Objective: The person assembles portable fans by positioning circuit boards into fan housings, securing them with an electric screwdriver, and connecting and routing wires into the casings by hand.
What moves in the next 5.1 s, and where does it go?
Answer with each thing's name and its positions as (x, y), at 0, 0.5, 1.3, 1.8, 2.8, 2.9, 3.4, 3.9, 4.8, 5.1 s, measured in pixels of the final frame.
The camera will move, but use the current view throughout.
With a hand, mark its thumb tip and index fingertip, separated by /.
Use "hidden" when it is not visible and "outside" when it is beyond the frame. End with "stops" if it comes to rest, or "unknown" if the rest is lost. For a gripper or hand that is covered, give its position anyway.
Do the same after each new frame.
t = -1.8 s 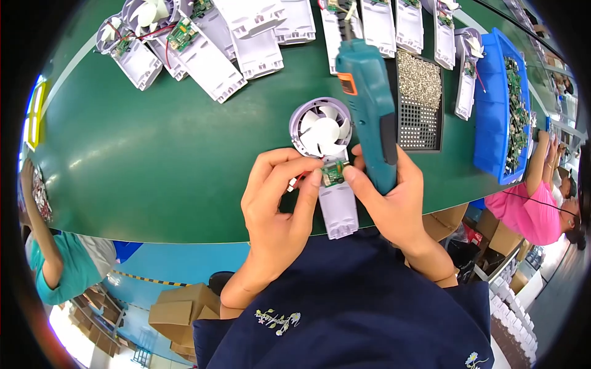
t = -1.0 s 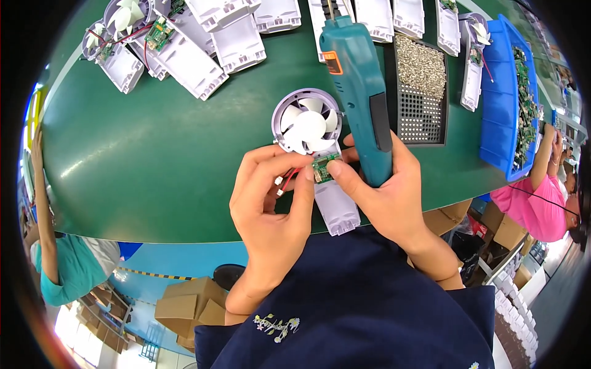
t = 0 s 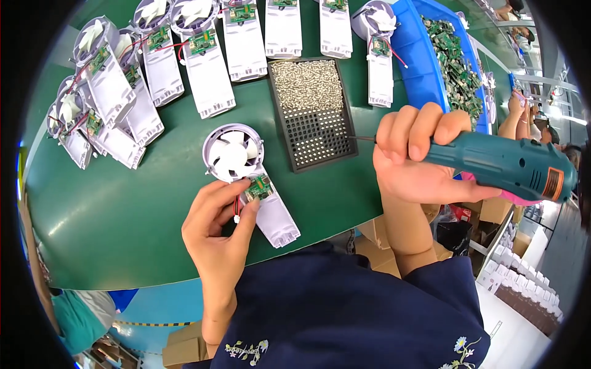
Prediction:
teal electric screwdriver: (480, 159) (467, 151) (454, 102) (467, 182) (421, 239) (404, 260) (323, 307) (272, 308) (290, 162) (263, 151)
lilac fan housing with circuit board: (256, 185) (242, 192) (253, 185) (247, 181) (244, 179) (244, 179) (247, 184) (251, 184) (243, 184) (229, 184)
left hand: (252, 204)/(242, 183) (242, 211)/(230, 191) (252, 205)/(242, 184) (250, 202)/(241, 176) (282, 233)/(277, 221) (280, 230)/(273, 209) (254, 199)/(246, 180) (259, 198)/(249, 183) (231, 196)/(229, 184) (213, 190)/(213, 176)
right hand: (499, 207)/(447, 136) (484, 207)/(412, 130) (487, 138)/(428, 96) (530, 208)/(470, 179) (498, 239)/(402, 247) (478, 256)/(391, 255) (370, 275)/(323, 252) (331, 297)/(300, 252) (279, 203)/(282, 184) (252, 202)/(254, 182)

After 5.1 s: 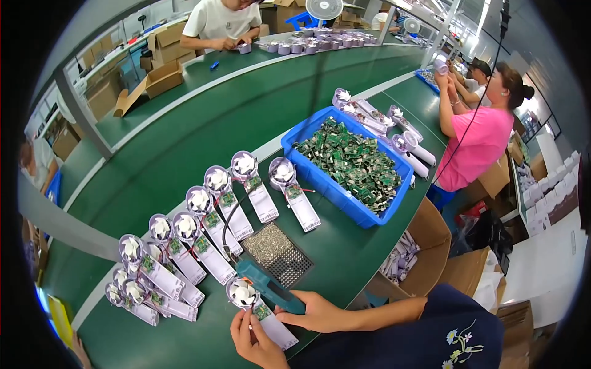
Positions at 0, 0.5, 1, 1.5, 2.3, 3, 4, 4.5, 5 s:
teal electric screwdriver: (271, 286) (264, 292) (286, 276) (314, 261) (323, 232) (346, 232) stops
lilac fan housing with circuit board: (260, 312) (256, 322) (273, 311) (291, 295) (234, 326) (240, 319) (253, 332) (250, 338) (249, 336)
left hand: (252, 318)/(248, 311) (246, 327)/(242, 319) (260, 320)/(257, 312) (275, 307)/(273, 302) (223, 332)/(222, 325) (231, 321)/(227, 315) (254, 339)/(236, 327) (251, 338)/(239, 332) (248, 334)/(243, 332)
right hand: (279, 317)/(276, 306) (272, 325)/(268, 317) (286, 318)/(286, 310) (302, 302)/(303, 297) (325, 256)/(334, 242) (308, 315)/(303, 300) (254, 330)/(245, 327) (255, 327)/(243, 329) (259, 323)/(244, 326)

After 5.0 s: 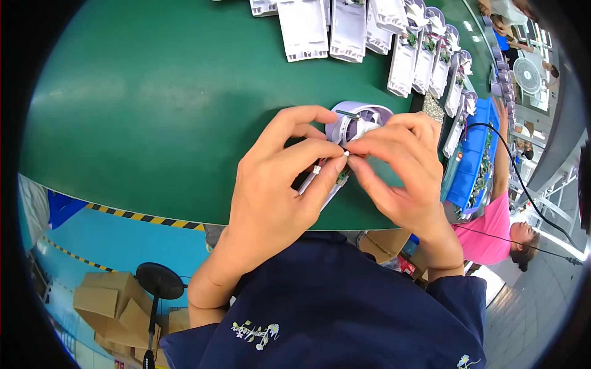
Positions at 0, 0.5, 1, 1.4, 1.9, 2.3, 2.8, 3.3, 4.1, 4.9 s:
lilac fan housing with circuit board: (336, 164) (338, 165) (323, 145) (319, 139) (316, 132) (317, 130) (316, 130) (315, 125) (322, 131) (318, 129)
left hand: (336, 161)/(336, 152) (330, 187)/(327, 140) (299, 170)/(315, 127) (286, 157)/(291, 97) (308, 142)/(262, 94) (315, 133)/(283, 99) (317, 136)/(289, 100) (318, 137)/(295, 102) (319, 138)/(299, 103) (315, 135)/(294, 103)
right hand: (357, 161)/(358, 149) (358, 156)/(358, 143) (359, 143)/(352, 135) (358, 125)/(352, 115) (350, 119)/(350, 113) (362, 117)/(360, 111) (358, 121)/(357, 114) (359, 113)/(357, 108) (349, 116)/(346, 92) (347, 114)/(340, 99)

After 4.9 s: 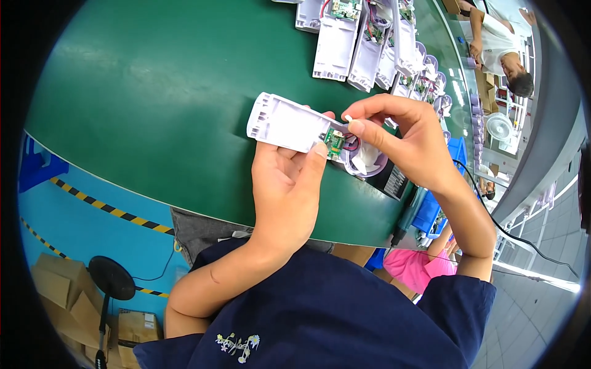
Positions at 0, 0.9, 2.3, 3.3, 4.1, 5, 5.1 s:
lilac fan housing with circuit board: (325, 138) (319, 167) (333, 140) (329, 142) (304, 178) (177, 27) (184, 31)
lilac fan housing with circuit board: (405, 30) (405, 30) (405, 30) (405, 30) (405, 30) (405, 30) (390, 18)
left hand: (324, 143)/(307, 112) (327, 150)/(311, 142) (340, 153)/(313, 111) (337, 159)/(314, 122) (243, 193)/(262, 165) (163, 77)/(131, 33) (223, 65)/outside
right hand: (353, 130)/(347, 117) (340, 154)/(336, 143) (360, 143)/(372, 140) (356, 144)/(361, 139) (337, 220)/(350, 197) (397, 28)/(399, 1) (378, 15)/outside

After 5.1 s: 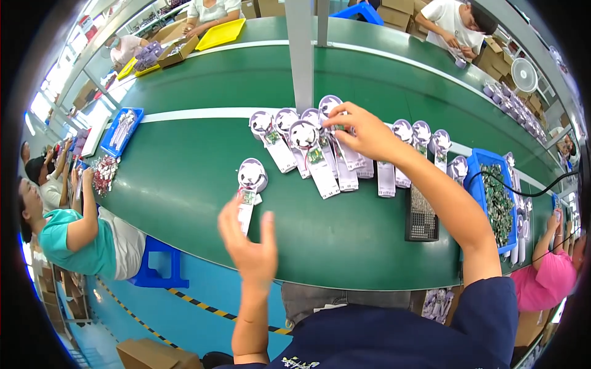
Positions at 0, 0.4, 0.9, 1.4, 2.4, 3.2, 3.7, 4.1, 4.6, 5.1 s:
lilac fan housing with circuit board: (341, 132) (343, 163) (346, 256) (348, 258) (345, 248) (345, 249) (345, 247) (345, 246) (346, 247) (335, 251)
left hand: (271, 214)/(242, 192) (356, 188)/(336, 160) (339, 275)/(339, 247) (335, 251)/(337, 243) (338, 263)/(336, 234) (337, 263)/(333, 229) (337, 260)/(332, 229) (339, 259)/(333, 230) (339, 260)/(333, 227) (335, 264)/(318, 221)
right hand: (337, 134)/(327, 124) (350, 160)/(346, 153) (362, 248)/(358, 241) (362, 252)/(355, 246) (363, 237)/(353, 234) (360, 236)/(351, 234) (357, 234)/(349, 233) (350, 233)/(351, 229) (350, 235)/(349, 231) (335, 239)/(326, 231)

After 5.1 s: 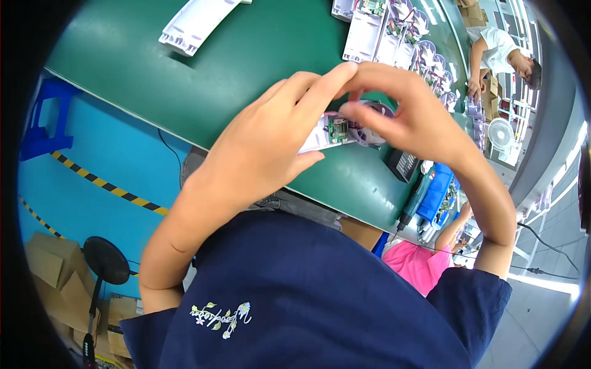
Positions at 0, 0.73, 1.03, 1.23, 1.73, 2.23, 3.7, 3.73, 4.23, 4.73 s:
lilac fan housing with circuit board: (336, 130) (333, 121) (334, 121) (333, 119) (334, 120) (333, 114) (249, 58) (241, 53) stops
lilac fan housing with circuit board: (369, 20) (369, 20) (369, 20) (369, 20) (369, 20) (369, 20) (367, 9) (364, 8) (360, 12) (350, 123)
left hand: (315, 148)/(352, 73) (303, 129)/(326, 63) (298, 125)/(325, 69) (298, 124)/(322, 64) (300, 122)/(322, 66) (301, 121)/(315, 70) (238, 108)/(203, 67) (251, 114)/(213, 70) (355, 60)/(340, 4) (308, 142)/(344, 104)
right hand: (350, 114)/(340, 94) (348, 113)/(342, 107) (368, 111)/(368, 105) (374, 112)/(372, 105) (371, 114)/(368, 105) (360, 113)/(365, 103) (362, 2)/outside (365, 2)/outside outside (371, 146)/(368, 136)

